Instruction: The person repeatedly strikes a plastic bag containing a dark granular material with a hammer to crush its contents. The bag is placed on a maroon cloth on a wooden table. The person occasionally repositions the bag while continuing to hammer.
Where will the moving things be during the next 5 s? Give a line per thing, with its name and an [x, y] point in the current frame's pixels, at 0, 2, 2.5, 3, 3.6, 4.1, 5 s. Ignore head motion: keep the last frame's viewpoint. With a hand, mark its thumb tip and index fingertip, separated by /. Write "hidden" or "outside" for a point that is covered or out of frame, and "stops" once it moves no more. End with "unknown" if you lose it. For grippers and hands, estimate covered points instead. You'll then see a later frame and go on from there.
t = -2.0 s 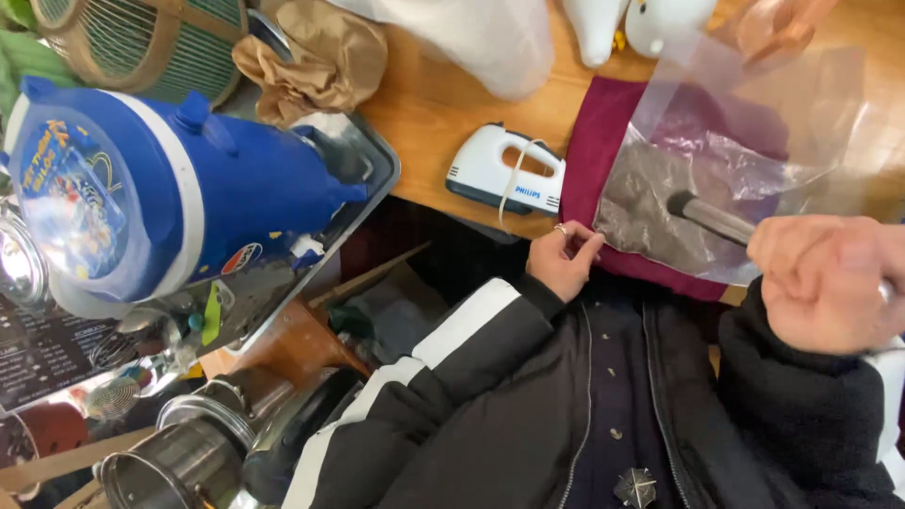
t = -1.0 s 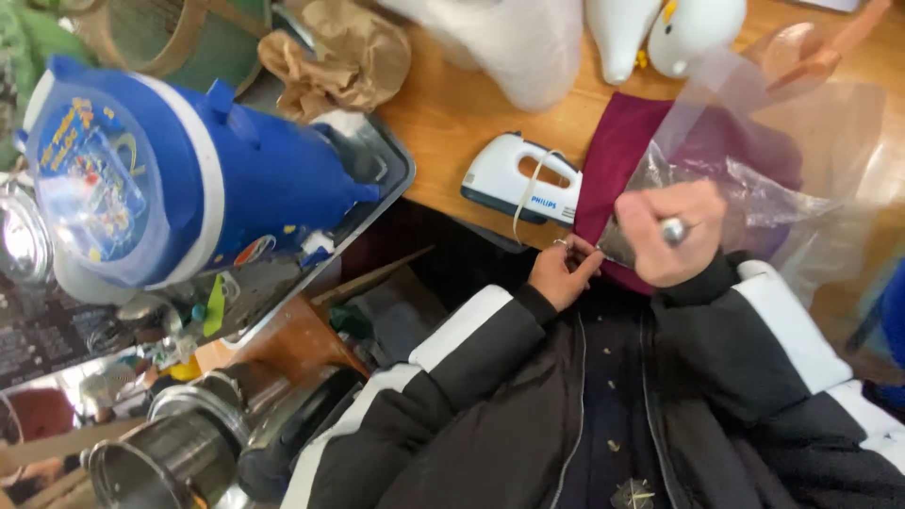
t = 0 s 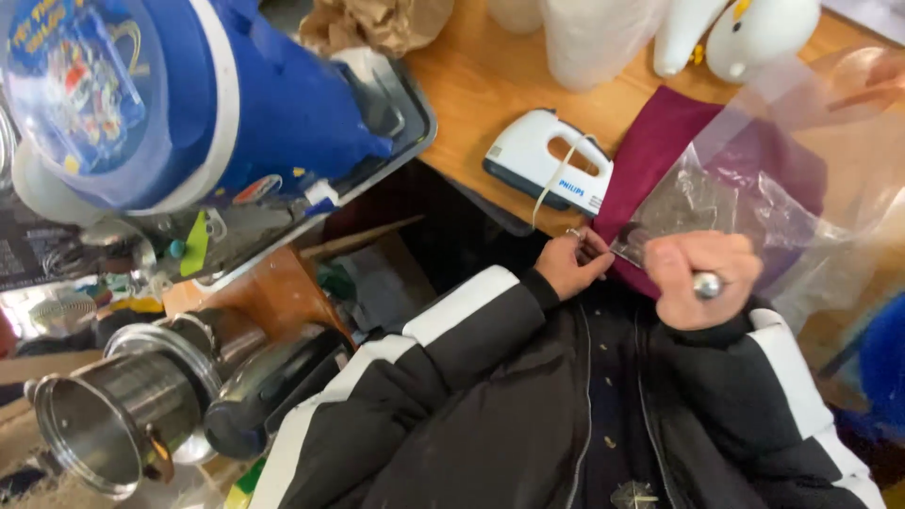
steel muddler with black tip: [667, 262] [622, 280] [649, 288] [621, 278] [583, 279] [662, 300] [652, 280]
clear plastic bag of dark granules: [742, 205] [727, 202] [724, 199] [716, 203] [716, 200] [714, 215] [722, 199]
right hand: [662, 240]/[675, 289] [626, 290]/[649, 316] [662, 309]/[681, 338] [622, 279]/[658, 311] [583, 272]/[621, 316] [670, 310]/[669, 330] [659, 271]/[661, 317]

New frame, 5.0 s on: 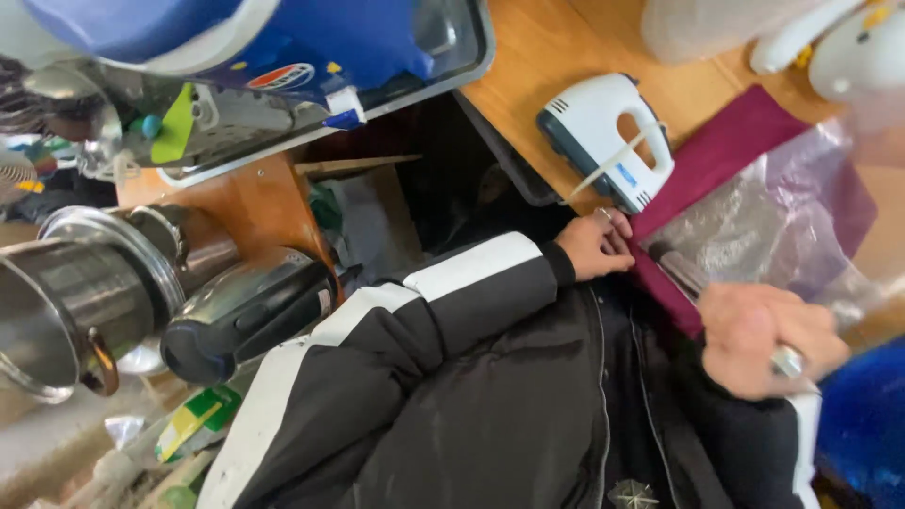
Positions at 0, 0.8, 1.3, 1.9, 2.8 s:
steel muddler with black tip: [714, 301] [737, 335] [730, 309] [805, 341] outside
clear plastic bag of dark granules: [771, 229] [765, 240] [785, 231] [788, 243] [791, 258]
left hand: [631, 270]/[623, 248] [643, 253]/[620, 250] [654, 246]/[621, 254] [659, 250]/[622, 257] [728, 183]/[716, 182]
right hand: [727, 295]/[712, 342] [761, 367]/[770, 415] [758, 325]/[743, 363] [870, 389]/[855, 432] outside

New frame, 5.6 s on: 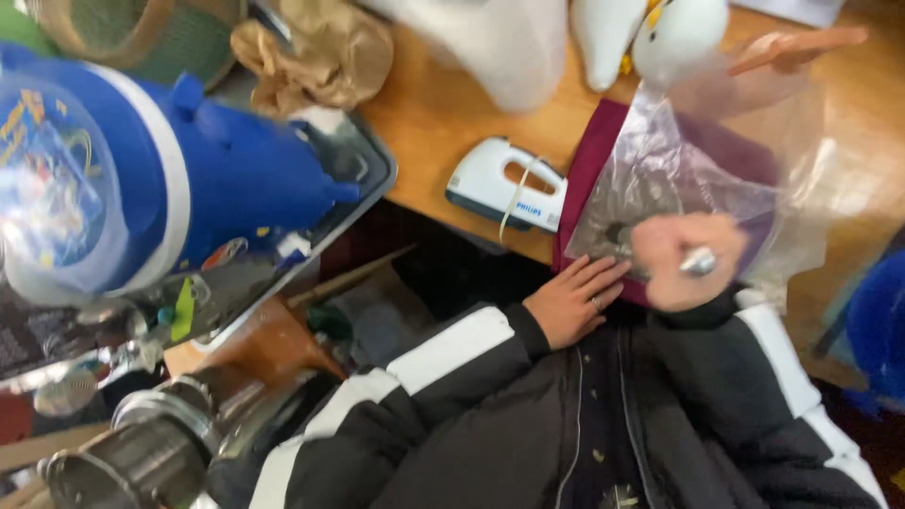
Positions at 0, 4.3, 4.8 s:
steel muddler with black tip: [653, 247] [697, 205] [619, 201]
clear plastic bag of dark granules: [686, 191] [531, 210] [531, 210]
left hand: [603, 321]/[623, 284] [606, 315]/[614, 302] [608, 311]/[613, 300]
right hand: [648, 224]/[642, 266] [803, 265]/[792, 247] [610, 174]/[621, 223]

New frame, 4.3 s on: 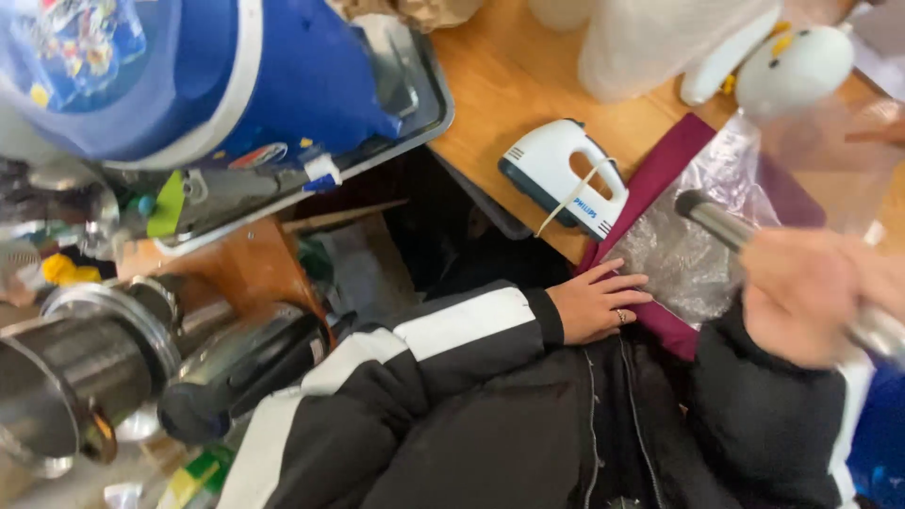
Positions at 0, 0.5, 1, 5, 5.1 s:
steel muddler with black tip: [764, 252] [703, 225] [764, 219] [783, 255] [794, 252]
right hand: [853, 339]/[844, 318] [707, 195]/[694, 246] [871, 230]/[886, 236] [853, 244]/[856, 260] [840, 229]/[830, 261]

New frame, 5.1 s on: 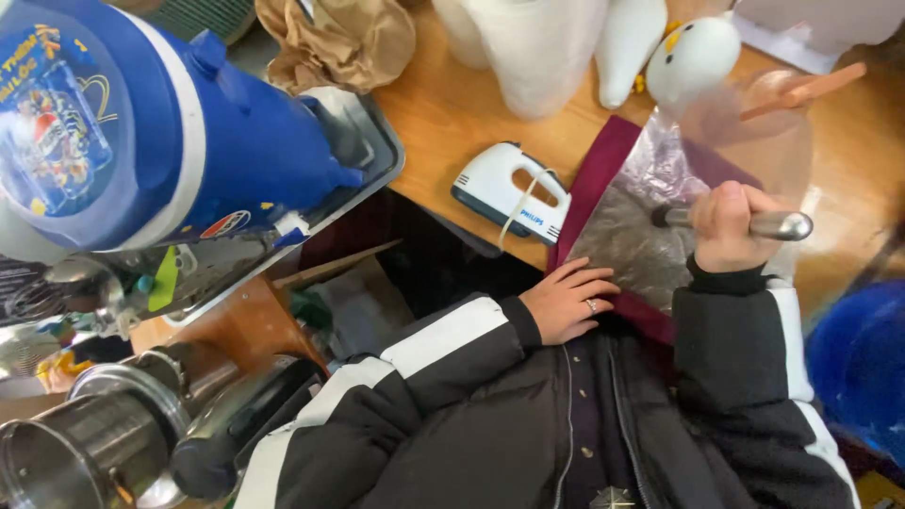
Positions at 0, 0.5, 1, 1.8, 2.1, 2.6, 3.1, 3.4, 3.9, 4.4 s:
steel muddler with black tip: [724, 221] [747, 237] [775, 251] [743, 296] [796, 294] [896, 365] [771, 345] [773, 327] [825, 379] [817, 357]
clear plastic bag of dark granules: [667, 202] [667, 202] [667, 202] [667, 202] [667, 202] [667, 202] [661, 220] [636, 216] [653, 230] [658, 240]
left hand: [600, 324]/[611, 308] [609, 324]/[625, 303] [646, 312]/[662, 249] [659, 294]/[648, 220] [658, 295]/[645, 218] [656, 294]/[645, 218] [685, 245]/[670, 175] [657, 165]/[632, 122] [638, 177]/[635, 180] [642, 217]/[636, 219]
right hand: [755, 191]/[758, 223] [750, 201]/[746, 247] [834, 228]/[817, 258] [778, 301]/[759, 331] [833, 326]/[829, 349] outside [762, 310]/[751, 330] [762, 301]/[755, 306] [817, 342]/[809, 350] [803, 321]/[803, 325]

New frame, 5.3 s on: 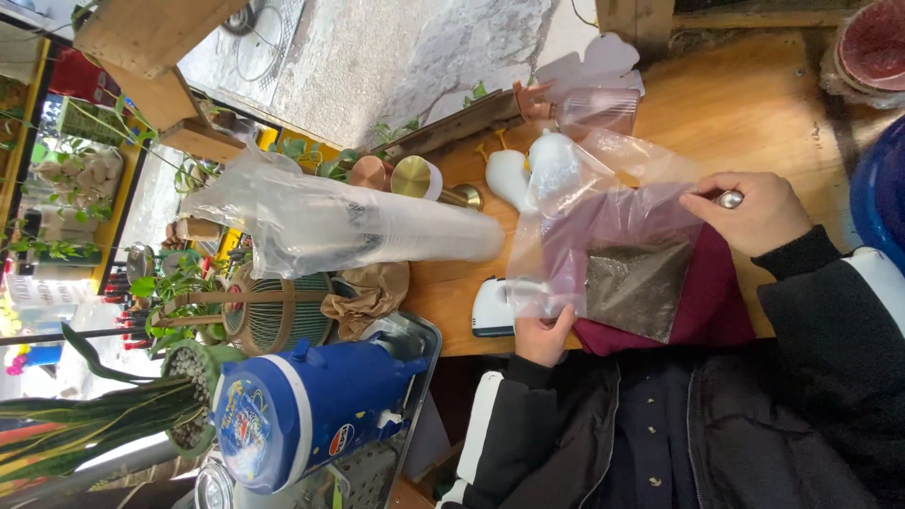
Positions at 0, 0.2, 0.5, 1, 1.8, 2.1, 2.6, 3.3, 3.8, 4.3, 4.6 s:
steel muddler with black tip: [727, 199] [724, 206] [720, 212] [755, 188] hidden hidden [812, 211] [679, 262] [719, 242] [633, 281] [614, 292]
clear plastic bag of dark granules: [619, 247] [620, 251] [623, 249] [629, 250] [625, 262] [629, 261] [629, 259] [607, 261] [606, 259] [601, 261] [600, 264]
pink ribbed spray bottle: [591, 110] [591, 110] [591, 110] [591, 110] [591, 108] [702, 121] [756, 94] stops
left hand: [570, 305]/[568, 301] [555, 287]/[529, 259] [535, 228]/[509, 199] [564, 218]/[558, 214] [564, 247]/[555, 246] [556, 234]/[555, 235] [547, 222]/[545, 220] [526, 252]/[532, 245] stops
right hand: [687, 201]/[691, 198] [686, 205]/[691, 204] [680, 215]/[679, 210] [705, 180]/[708, 174] [613, 144]/[621, 84] [695, 164]/[739, 119] [809, 154]/[793, 213] [686, 229]/[709, 277] [784, 248]/[810, 278] [633, 261]/[665, 299] [639, 279]/[670, 310]

